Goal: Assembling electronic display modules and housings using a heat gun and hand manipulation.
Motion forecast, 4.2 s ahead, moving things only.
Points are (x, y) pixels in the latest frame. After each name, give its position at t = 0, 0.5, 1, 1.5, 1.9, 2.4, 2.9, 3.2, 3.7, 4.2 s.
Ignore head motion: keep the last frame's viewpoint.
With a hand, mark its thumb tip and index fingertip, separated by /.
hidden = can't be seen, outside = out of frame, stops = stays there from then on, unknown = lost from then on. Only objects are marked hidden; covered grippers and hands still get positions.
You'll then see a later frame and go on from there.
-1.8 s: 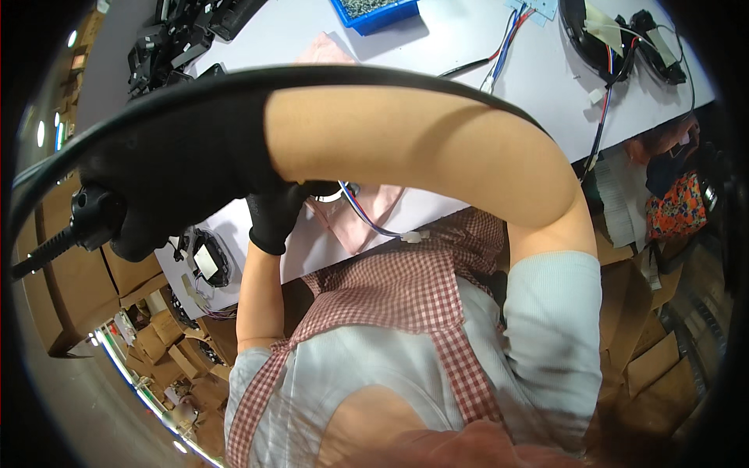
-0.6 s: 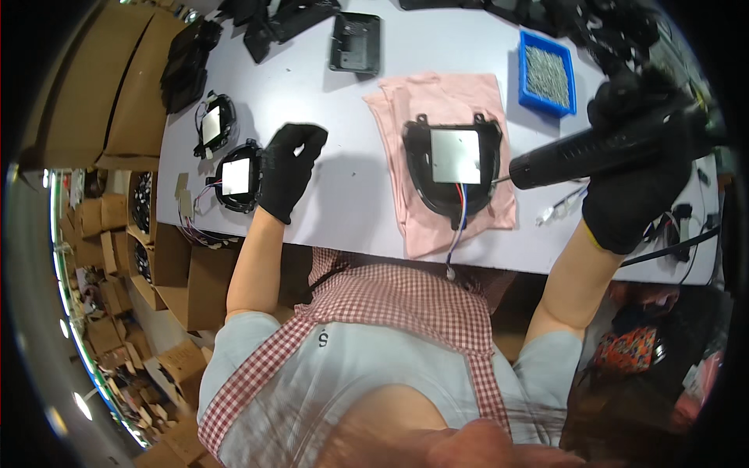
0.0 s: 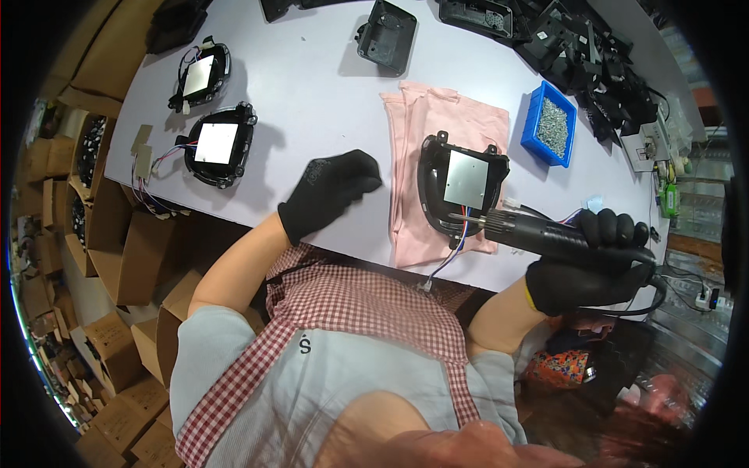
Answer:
black electric screwdriver: (550, 240) (540, 242) (543, 247) (569, 221) (556, 211) (553, 203) (547, 201) (538, 196) (516, 165) (454, 132)
left hand: (370, 191)/(372, 184) (415, 182)/(427, 200) (424, 194)/(430, 191) (426, 198)/(433, 125) (449, 219)/(462, 133) (455, 215)/(469, 151) (462, 204)/(468, 155) (462, 209)/(470, 159) (462, 217)/(474, 160) (462, 218)/(472, 158)
right hand: (644, 273)/(637, 227) (629, 306)/(635, 255) (622, 301)/(631, 254) (665, 268)/(656, 211) (659, 243)/(642, 187) (654, 238)/(640, 167) (650, 231)/(632, 160) (642, 235)/(630, 150) (622, 151)/(578, 72) (503, 113)/(460, 54)

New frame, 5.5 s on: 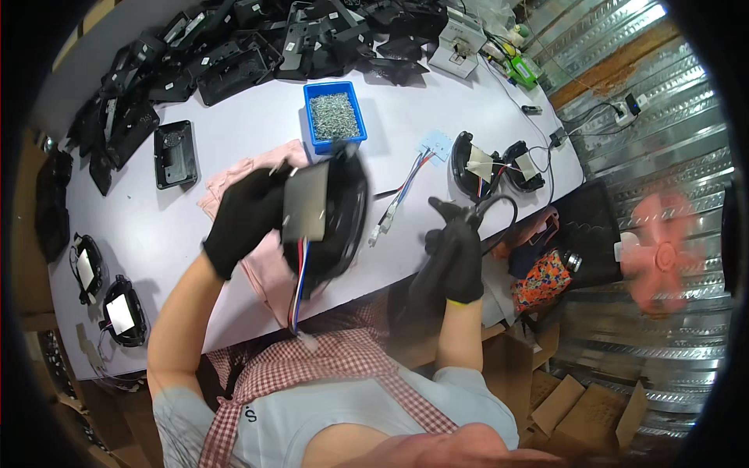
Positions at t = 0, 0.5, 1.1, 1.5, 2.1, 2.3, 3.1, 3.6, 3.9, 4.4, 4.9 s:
black electric screwdriver: (435, 267) (454, 235) (450, 236) (432, 241) (382, 265) (359, 270) (362, 276) (347, 287) (338, 288) (338, 291) (342, 283)
black display housing with plate and colored wires: (322, 211) (415, 109) (383, 94) stops
black display housing with plate and looped black cable: (87, 267) (87, 267) (88, 262) (97, 249) (244, 225) (263, 227) (259, 223) (251, 233) (249, 237) (191, 214) (145, 229)
left hand: (291, 188)/(295, 179) (394, 103)/(378, 90) (85, 236)/(74, 238) (90, 259)/(94, 261) (226, 209)/(237, 196) (264, 196)/(265, 181) (288, 322)/(285, 308) (281, 243)/(278, 244) (248, 230)/(259, 226) (140, 205)/(167, 186) (161, 216)/(154, 197)
right hand: (460, 220)/(441, 204) (466, 187)/(454, 182) (467, 201)/(459, 187) (449, 190)/(438, 178) (396, 219)/(373, 204) (355, 233)/(333, 215) (349, 244)/(330, 225) (331, 273)/(312, 256) (329, 285)/(303, 262) (325, 277)/(304, 259) (324, 264)/(308, 248)

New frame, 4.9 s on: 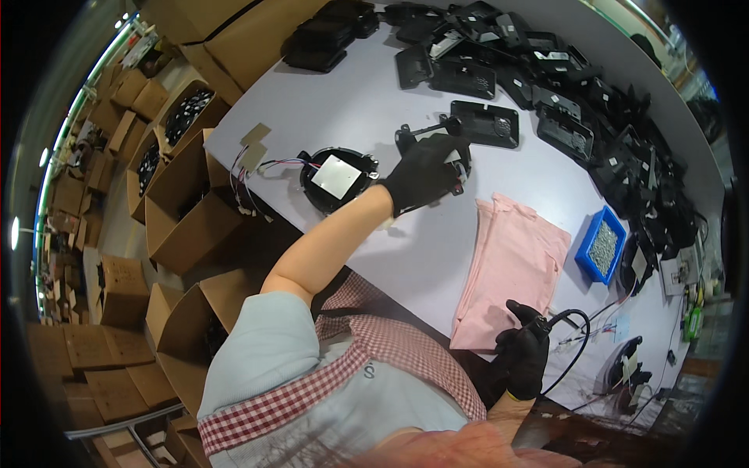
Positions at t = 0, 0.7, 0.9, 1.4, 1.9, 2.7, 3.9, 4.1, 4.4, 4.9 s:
black electric screwdriver: (515, 353) (524, 372) (530, 374) (535, 382) (569, 373) (599, 353) (583, 302) (582, 301) (591, 300) (591, 303)
black display housing: (337, 179) (328, 210) (328, 211) (380, 221) (519, 295) (520, 281) (516, 289) (516, 290) (515, 284) (517, 282)
silver display plate with colored wires: (336, 177) (328, 209) (329, 210) (383, 215) (521, 288) (523, 277) (520, 286) (520, 286) (518, 279) (519, 277)
left hand: (457, 169)/(466, 152) (337, 203)/(343, 173) (345, 198)/(349, 171) (388, 186)/(393, 179) (500, 271)/(506, 238) (497, 274)/(512, 231) (511, 308)/(532, 273) (511, 311)/(530, 275) (512, 306)/(529, 265) (490, 286)/(487, 280)
right hand: (523, 333)/(519, 309) (553, 345)/(544, 325) (560, 349)/(552, 329) (573, 353)/(566, 327) (621, 365)/(618, 336) (657, 361)/(664, 322) (610, 342)/(626, 287) (615, 333)/(613, 293) (625, 330)/(641, 280) (656, 336)/(669, 279)

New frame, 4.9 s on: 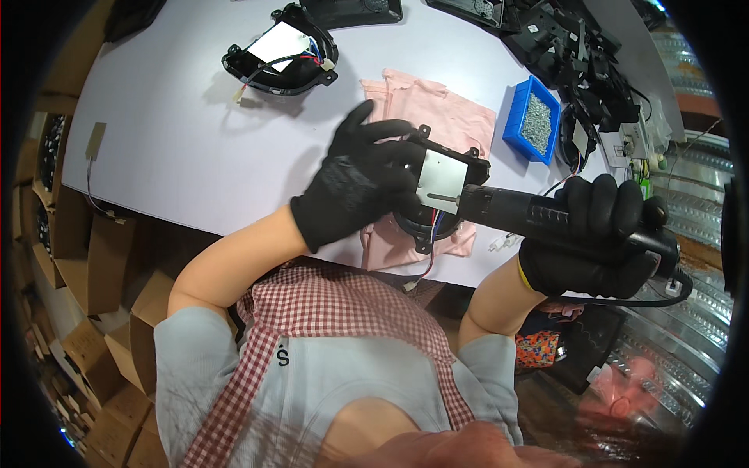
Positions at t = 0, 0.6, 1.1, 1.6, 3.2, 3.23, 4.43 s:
black electric screwdriver: (556, 222) (524, 200) (512, 198) (523, 209) (572, 311) (572, 313) (559, 315)
left hand: (406, 201)/(399, 194) (419, 215)/(437, 144) (423, 205)/(445, 146) (419, 209)/(438, 147) (527, 186)/(524, 181) (528, 185)/(525, 180) (436, 175)/(441, 143)
right hand: (648, 276)/(663, 205) (610, 247)/(617, 172) (575, 265)/(582, 181) (586, 270)/(604, 187) (599, 350)/(608, 302) (596, 350)/(605, 299) (586, 333)/(592, 310)

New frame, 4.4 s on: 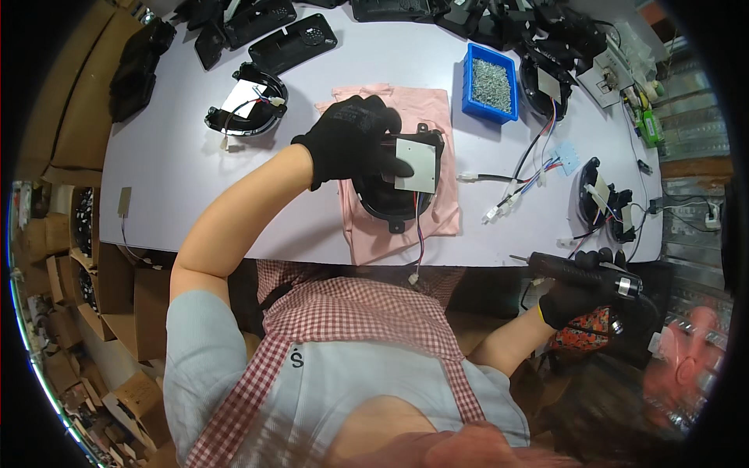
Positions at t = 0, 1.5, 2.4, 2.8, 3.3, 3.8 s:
black electric screwdriver: (579, 273) (569, 174) (592, 206) (445, 240) (473, 249) (476, 253)
silver display plate with colored wires: (415, 166) hidden (595, 110) (419, 169) (435, 196) (431, 210)
left hand: (393, 163)/(389, 133) (99, 154)/(96, 149) (242, 190)/(252, 171) (397, 234)/(406, 216) (399, 214)/(398, 213) (380, 234)/(401, 185)
right hand: (615, 284)/(616, 256) (562, 156)/(570, 131) (567, 185)/(574, 158) (422, 253)/(427, 225) (447, 258)/(446, 203) (448, 275)/(441, 210)

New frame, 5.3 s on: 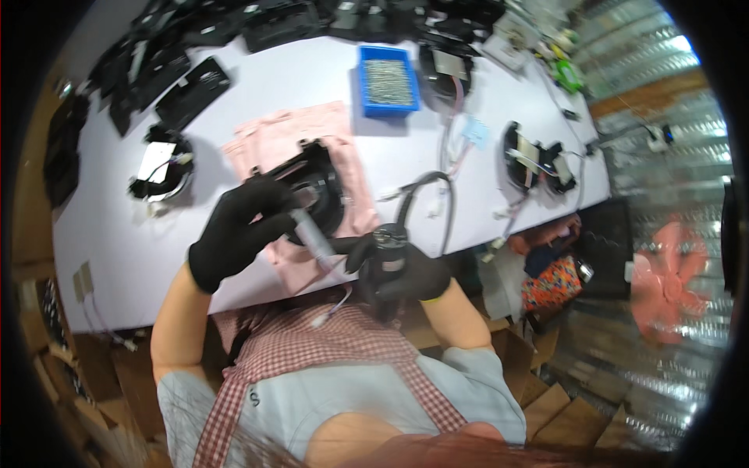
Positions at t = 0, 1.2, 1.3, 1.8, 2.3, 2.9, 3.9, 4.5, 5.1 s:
black electric screwdriver: (386, 267) (372, 263) (376, 266) (404, 235) (382, 231) (376, 227) (456, 201) (417, 268) (424, 275)
silver display plate with colored wires: (312, 236) (313, 220) (315, 220) (282, 203) (293, 200) (299, 191) stops
left hand: (288, 221)/(293, 205) (313, 257)/(296, 196) (313, 258)/(296, 198) (288, 241)/(267, 188) (292, 234)/(286, 178) (301, 224)/(293, 173) (243, 229)/(240, 222) (294, 258)/(302, 257) (308, 272)/(310, 255)
right hand: (378, 300)/(346, 256) (357, 295)/(334, 231) (357, 295)/(336, 231) (384, 244)/(373, 196) (363, 252)/(355, 211) (358, 251)/(353, 210) (533, 157)/(489, 115) (535, 317)/(523, 211) (546, 321)/(526, 257)

